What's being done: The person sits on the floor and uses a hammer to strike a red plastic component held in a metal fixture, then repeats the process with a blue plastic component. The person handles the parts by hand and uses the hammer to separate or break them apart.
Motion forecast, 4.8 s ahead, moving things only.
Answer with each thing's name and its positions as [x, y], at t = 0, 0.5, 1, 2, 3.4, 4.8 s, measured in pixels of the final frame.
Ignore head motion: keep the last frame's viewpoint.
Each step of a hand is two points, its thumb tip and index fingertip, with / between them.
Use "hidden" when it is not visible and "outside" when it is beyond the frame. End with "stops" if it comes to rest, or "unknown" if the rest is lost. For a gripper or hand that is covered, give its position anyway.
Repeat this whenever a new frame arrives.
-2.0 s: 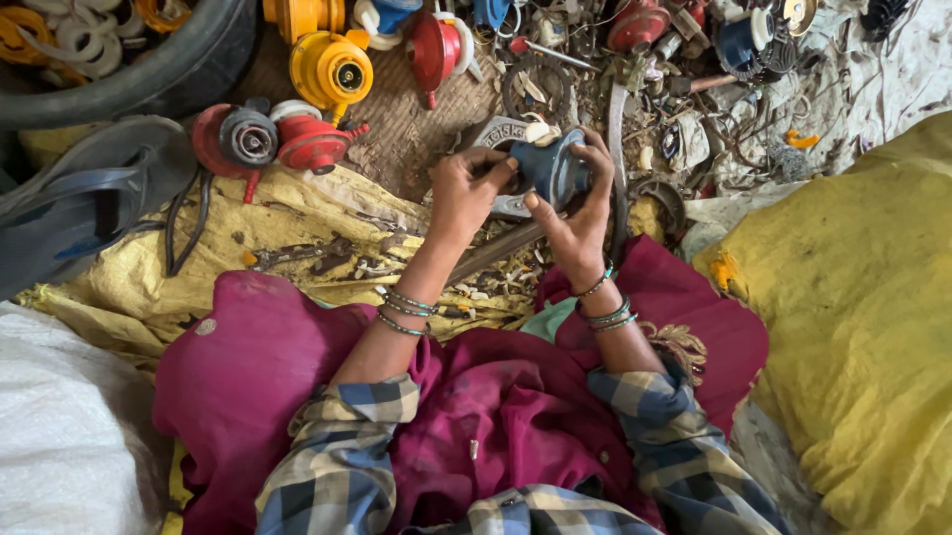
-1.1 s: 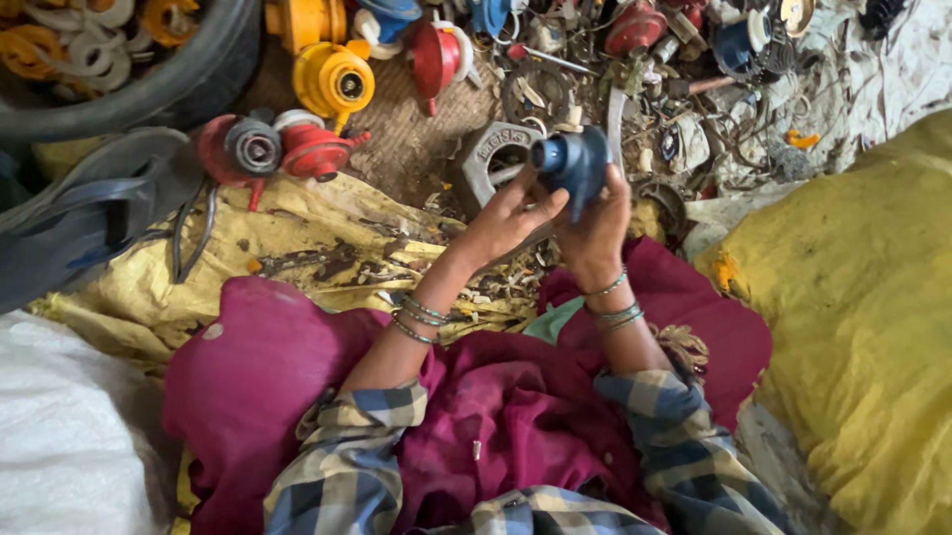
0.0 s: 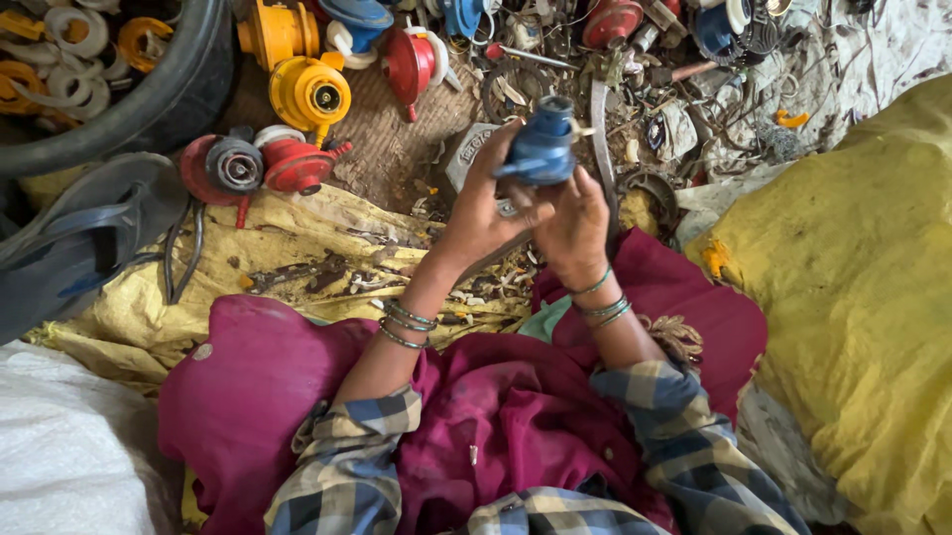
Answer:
blue gas regulator: [538, 149] [446, 156] [437, 163] [439, 160] [449, 184] [448, 174]
long curved metal blade: [607, 174] [607, 174] [607, 169] [497, 171] [659, 138] [530, 163]
left hand: [554, 213]/[524, 123] [416, 130]/[431, 135] [416, 130]/[421, 141] [419, 141]/[429, 137] [420, 164]/[443, 201] [417, 156]/[418, 135]
right hand: [584, 171]/[543, 154] [484, 223]/[481, 165] [596, 184]/[611, 184] [515, 237]/[534, 207] [553, 269]/[563, 244] [537, 262]/[538, 258]

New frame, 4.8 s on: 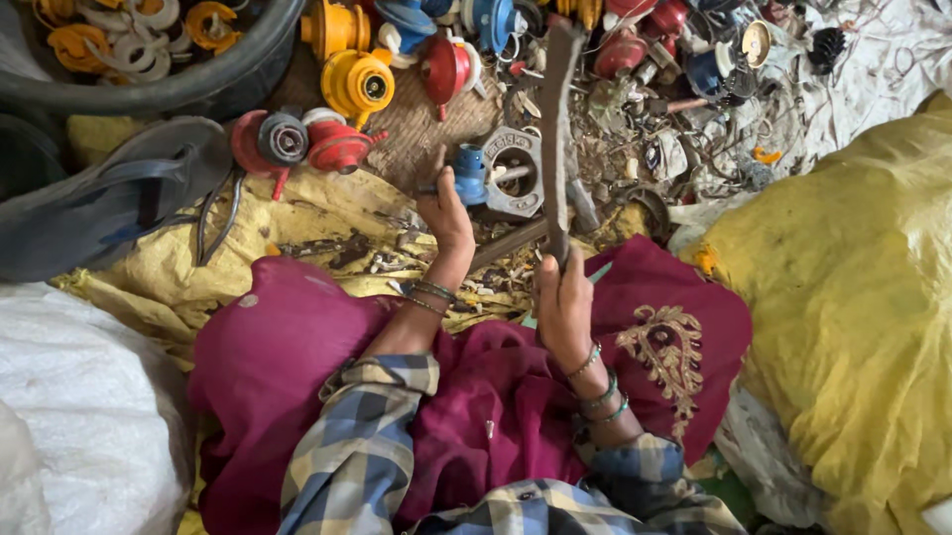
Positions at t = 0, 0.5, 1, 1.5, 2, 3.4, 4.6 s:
blue gas regulator: [467, 175] [464, 181] [466, 180] [463, 183] [468, 175] [474, 208] [523, 176]
long curved metal blade: [555, 160] [504, 193] [569, 164] [563, 166] [596, 215] [562, 149] [646, 169]
left hand: [442, 156]/[442, 139] [428, 154]/[446, 150] [427, 153]/[445, 151] [411, 153]/[438, 149] [420, 136]/[452, 137] [450, 139]/[442, 157] [484, 143]/[493, 165]
right hand: [548, 257]/[548, 255] [512, 265]/[523, 261] [534, 278]/[551, 265] [552, 243]/[565, 240] [577, 233]/[576, 236] [545, 265]/[554, 253] [538, 218]/[560, 176]

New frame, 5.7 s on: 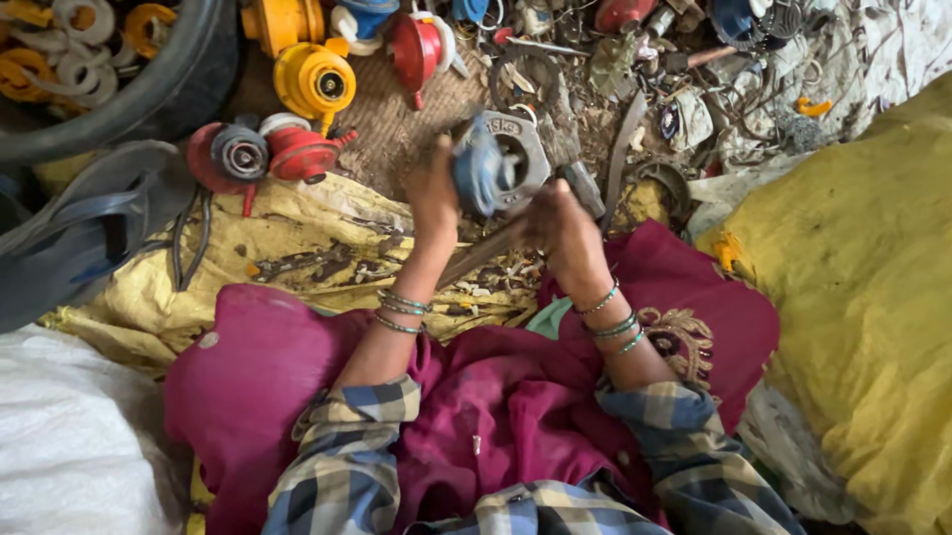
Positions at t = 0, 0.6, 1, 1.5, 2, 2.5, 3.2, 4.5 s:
blue gas regulator: [479, 168] [474, 159] [485, 171] [505, 176] [507, 161] [514, 174] [513, 172] [503, 166]
hammer with wooden handle: [509, 238] [509, 238] [528, 227] [563, 243] [589, 261] [561, 271] [582, 285] [581, 291]
left hand: [442, 139]/[465, 156] [437, 132]/[449, 160] [462, 146]/[454, 186] [486, 152]/[473, 190] [482, 144]/[475, 186] [489, 152]/[482, 187] [493, 155]/[484, 195] [479, 145]/[471, 184]
right hand: [564, 195]/[529, 208] [499, 233]/[488, 241] [488, 228]/[487, 233] [559, 214]/[537, 210] [573, 278]/[581, 255] [551, 283]/[563, 254] [571, 291]/[575, 267] [577, 296]/[582, 287]

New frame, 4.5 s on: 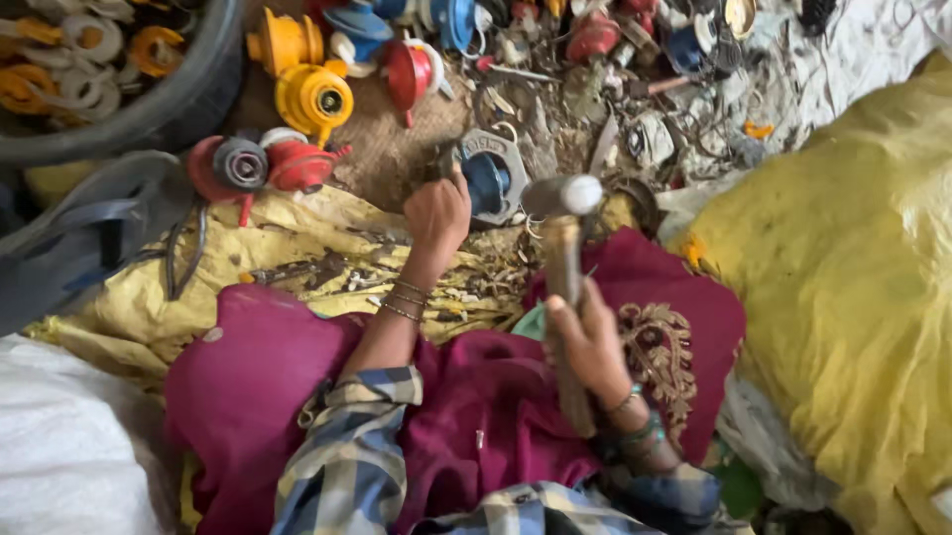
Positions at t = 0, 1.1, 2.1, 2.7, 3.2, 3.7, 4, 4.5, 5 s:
blue gas regulator: [485, 183] [495, 197] [494, 199] [491, 196] [501, 204] [495, 195] [489, 197] [496, 203] [504, 195]
hammer with wooden handle: [565, 285] [593, 267] [682, 271] [638, 266] [555, 275] [647, 272] [563, 269] [552, 281] [551, 283]
left hand: [462, 163]/[455, 201] [479, 180]/[466, 210] [479, 176]/[464, 211] [477, 177]/[462, 210] [482, 181]/[465, 215] [476, 174]/[462, 211] [476, 182]/[457, 214] [485, 212]/[469, 190] [473, 174]/[485, 191]
right hand: [559, 300]/[563, 292] [584, 291]/[579, 272] [655, 312]/[649, 295] [628, 291]/[618, 280] [556, 301]/[565, 289] [599, 294]/[602, 276] [557, 285]/[558, 289] [553, 268]/[543, 286] [550, 269]/[541, 288]

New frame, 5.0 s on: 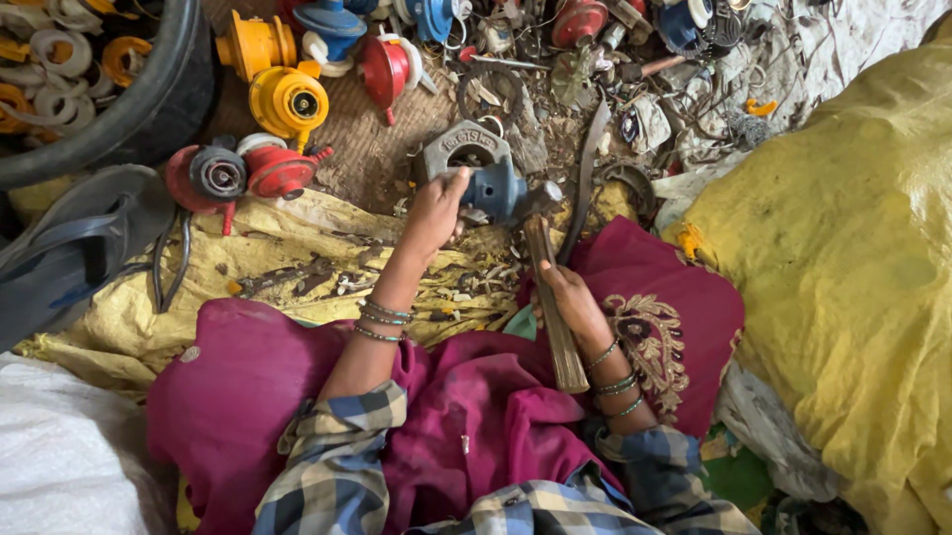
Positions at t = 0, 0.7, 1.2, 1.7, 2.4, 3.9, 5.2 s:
blue gas regulator: [495, 189] [479, 173] stops
hammer with wooden handle: [549, 276] [548, 278] [561, 267] [548, 256] [606, 258] [634, 219] [591, 244]
left hand: [462, 169]/[476, 186] [452, 161]/[455, 187] [473, 172]/[458, 177] [471, 170]/[460, 177] [471, 170]/[470, 180] [474, 177]/[465, 166] [469, 175]/[461, 169]
right hand: [547, 262]/[539, 282] [544, 266]/[536, 283] [556, 278]/[551, 275] [540, 263]/[549, 263] [596, 285]/[588, 272] [630, 253]/[623, 253] [593, 277]/[594, 272]

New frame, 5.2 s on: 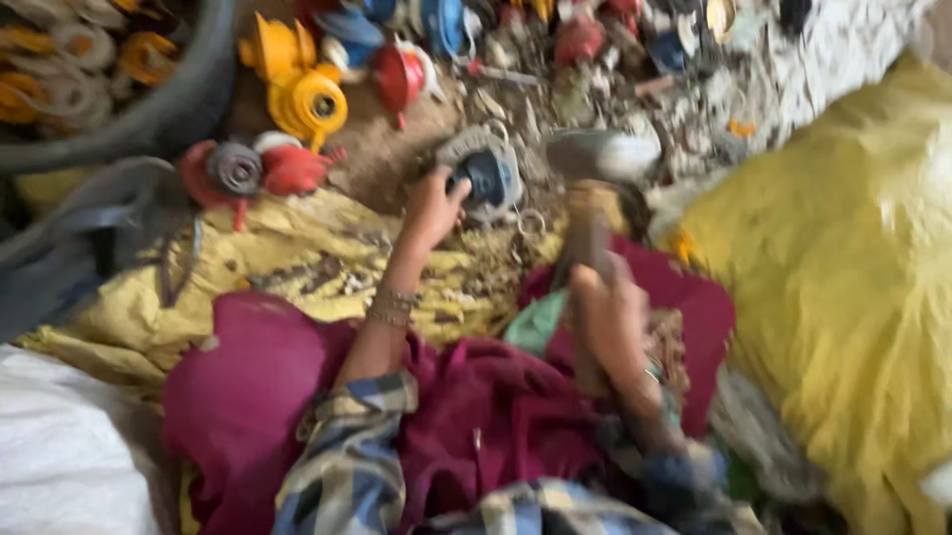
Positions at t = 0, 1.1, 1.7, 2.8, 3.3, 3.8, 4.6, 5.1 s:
blue gas regulator: [483, 178] [483, 177] [483, 179] [488, 161] [487, 189] [486, 193] stops
hammer with wooden handle: [591, 250] [655, 237] [827, 297] [546, 257] [544, 254] [583, 248] [678, 247] [575, 270]
left hand: [471, 183]/[462, 178] [471, 184]/[462, 177] [470, 186]/[460, 182] [461, 162]/[464, 155] [470, 174]/[469, 176] [472, 168]/[463, 166] [477, 173]/[471, 172] [482, 167]/[476, 164]
right hand: [593, 281]/[593, 277] [611, 260]/[615, 251] [761, 285]/[761, 242] [542, 253]/[534, 269] [528, 259]/[526, 266] [564, 268]/[569, 257] [633, 298]/[625, 288] [561, 294]/[567, 285]

